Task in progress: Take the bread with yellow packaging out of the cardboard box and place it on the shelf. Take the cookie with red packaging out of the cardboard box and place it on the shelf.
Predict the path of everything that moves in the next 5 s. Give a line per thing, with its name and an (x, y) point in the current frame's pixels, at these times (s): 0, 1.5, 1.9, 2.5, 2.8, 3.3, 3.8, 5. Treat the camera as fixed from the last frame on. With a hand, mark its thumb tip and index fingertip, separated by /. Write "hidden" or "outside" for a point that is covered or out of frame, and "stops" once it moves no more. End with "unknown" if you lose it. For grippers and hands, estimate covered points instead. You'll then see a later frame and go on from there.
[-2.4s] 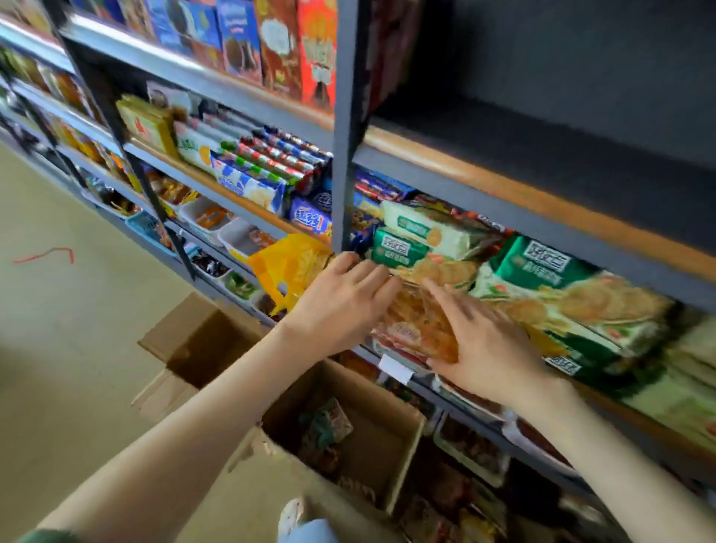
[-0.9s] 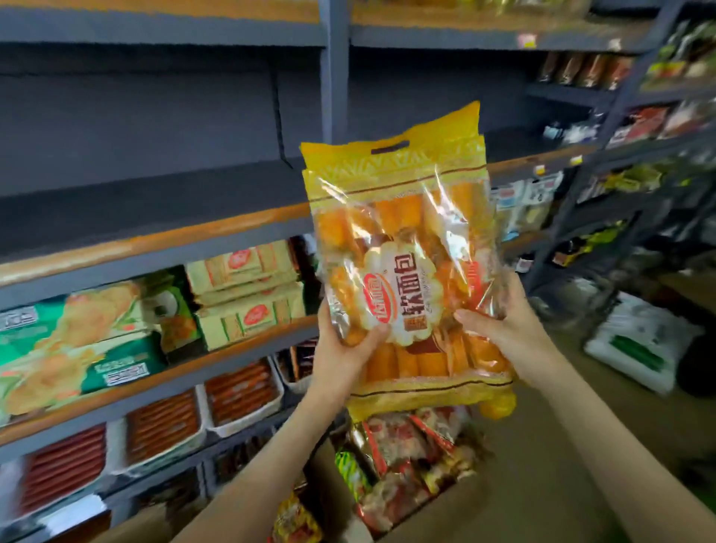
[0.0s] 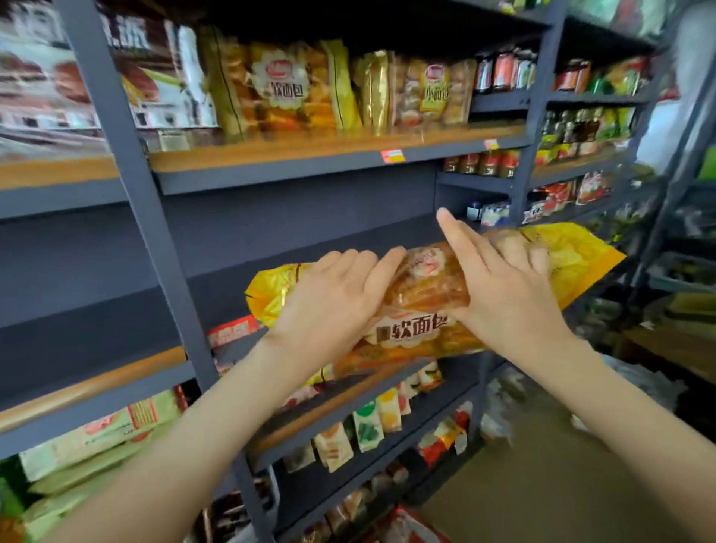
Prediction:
yellow bag of soft bread: (423, 302) (364, 83) (339, 89) (312, 96) stops
left hand: (375, 291)/(388, 239) (308, 70)/(349, 33) (304, 88)/(309, 13) (265, 143)/(283, 90) (290, 140)/(280, 91) (329, 124)/(318, 114) (361, 395)/(348, 387) outside
right hand: (449, 312)/(449, 212) (382, 82)/(380, 47) (361, 112)/(343, 52) (338, 134)/(318, 71) (340, 135)/(311, 96) (338, 134)/(324, 118) (370, 369)/(356, 359) outside

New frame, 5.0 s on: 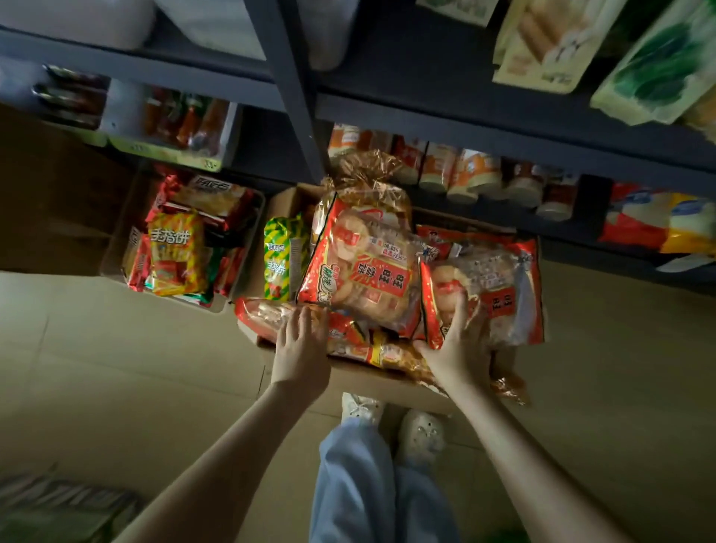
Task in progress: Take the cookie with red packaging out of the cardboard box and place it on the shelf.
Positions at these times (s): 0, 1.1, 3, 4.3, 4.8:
red rice cracker pack: (481, 296) (482, 315) hidden hidden hidden
left hand: (317, 354)/(319, 303) (393, 352)/(407, 304) unknown
right hand: (414, 339)/(465, 288) (473, 345)/(528, 321) unknown

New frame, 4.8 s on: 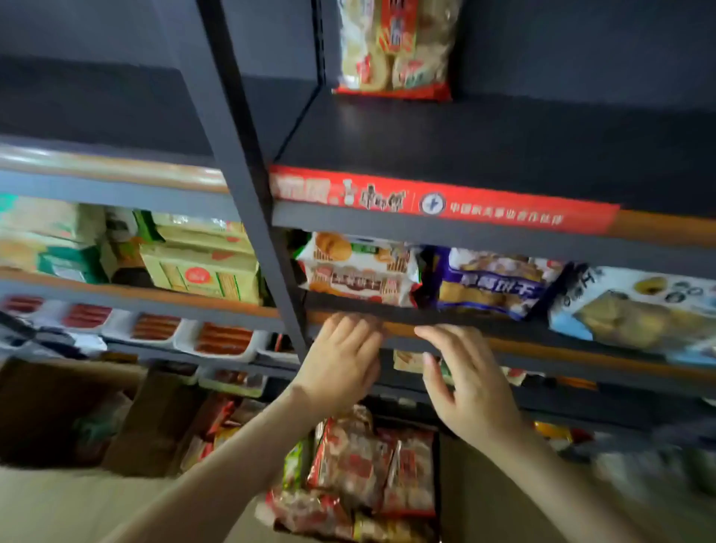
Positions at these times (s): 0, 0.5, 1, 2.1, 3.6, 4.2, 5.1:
red rice cracker pack: (409, 472) (409, 472) (409, 472) (419, 157) (358, 21) (362, 3) hidden
left hand: (372, 353)/(377, 333) (320, 537)/(333, 497) (313, 529)/(319, 511) (257, 124)/(247, 104) (285, 50)/(268, 25) (288, 70)/(286, 70) outside/(324, 512)
right hand: (424, 349)/(415, 324) (427, 530)/(435, 503) (371, 524)/(376, 499) (436, 222)/(528, 88) (351, 78)/outside (337, 94)/(336, 42) (343, 466)/(350, 424)

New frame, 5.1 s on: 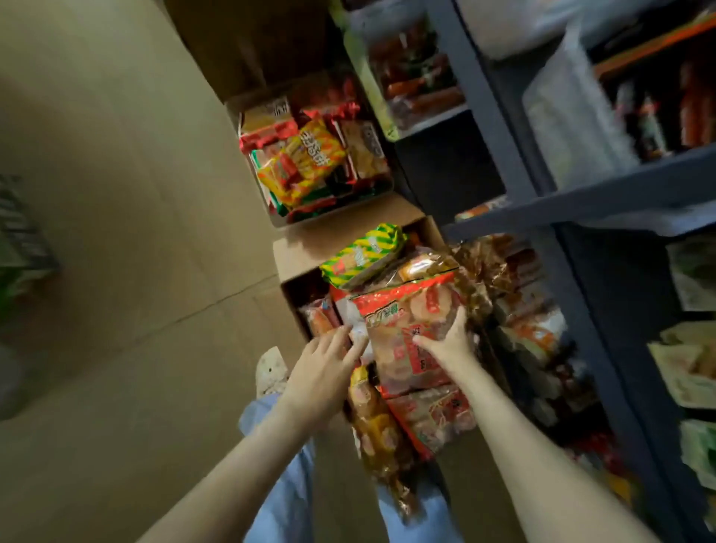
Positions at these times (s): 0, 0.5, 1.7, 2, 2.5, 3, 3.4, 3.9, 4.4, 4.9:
red rice cracker pack: (412, 333) (478, 376) hidden hidden hidden hidden hidden hidden hidden hidden
red rice cracker pack: (436, 416) (436, 416) (436, 416) (436, 416) (436, 416) (436, 416) (436, 416) (436, 416) (444, 400) (554, 383)
left hand: (326, 402)/(350, 355) (397, 380)/(441, 328) unknown
right hand: (412, 337)/(463, 305) (433, 387)/(442, 357) unknown

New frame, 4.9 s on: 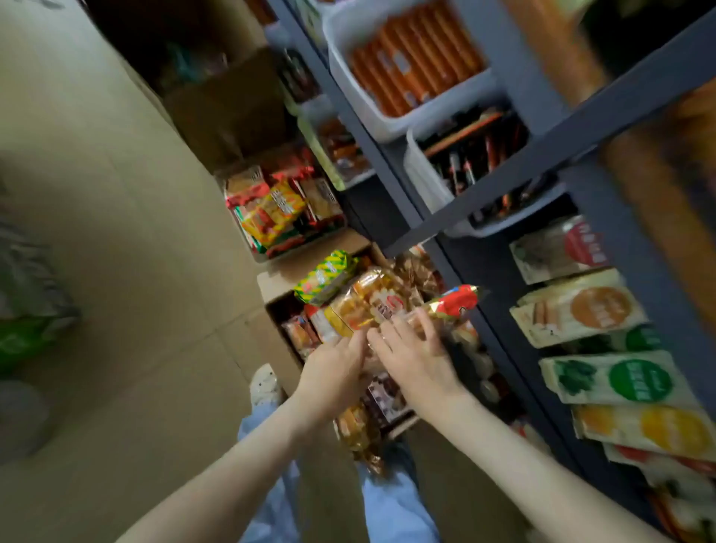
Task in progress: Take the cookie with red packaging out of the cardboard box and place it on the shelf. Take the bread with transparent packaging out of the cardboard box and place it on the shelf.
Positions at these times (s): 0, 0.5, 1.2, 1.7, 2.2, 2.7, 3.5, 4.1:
clear bag of soft bread: (375, 300) (375, 300) (375, 300) (375, 300) (375, 300) (375, 300) (376, 307) (424, 382)

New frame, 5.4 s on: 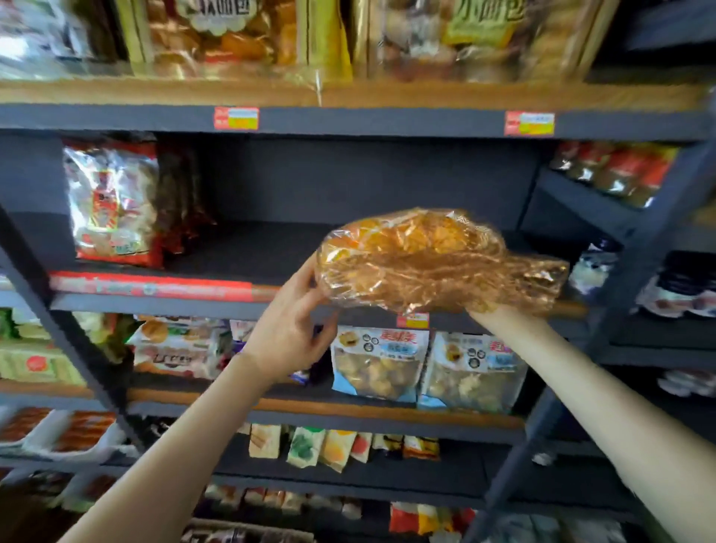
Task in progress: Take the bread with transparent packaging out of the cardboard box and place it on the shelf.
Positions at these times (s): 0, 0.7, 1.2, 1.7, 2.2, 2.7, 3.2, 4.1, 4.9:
clear bag of soft bread: (420, 263) (447, 203) (469, 197) (488, 211) (500, 198) stops
clear bag of soft bread: outside outside outside outside outside outside outside outside (342, 378)
left hand: (335, 308)/(347, 283) (408, 237)/(398, 188) (435, 228)/(438, 177) (455, 224)/(470, 182) (439, 249)/(425, 227) outside outside outside (354, 373)/(296, 343)
right hand: (451, 289)/(453, 291) (439, 229)/(469, 159) (468, 239)/(476, 178) (506, 228)/(491, 182) (455, 236)/(451, 234) (292, 541)/(280, 523) outside outside (395, 422)/(398, 311)

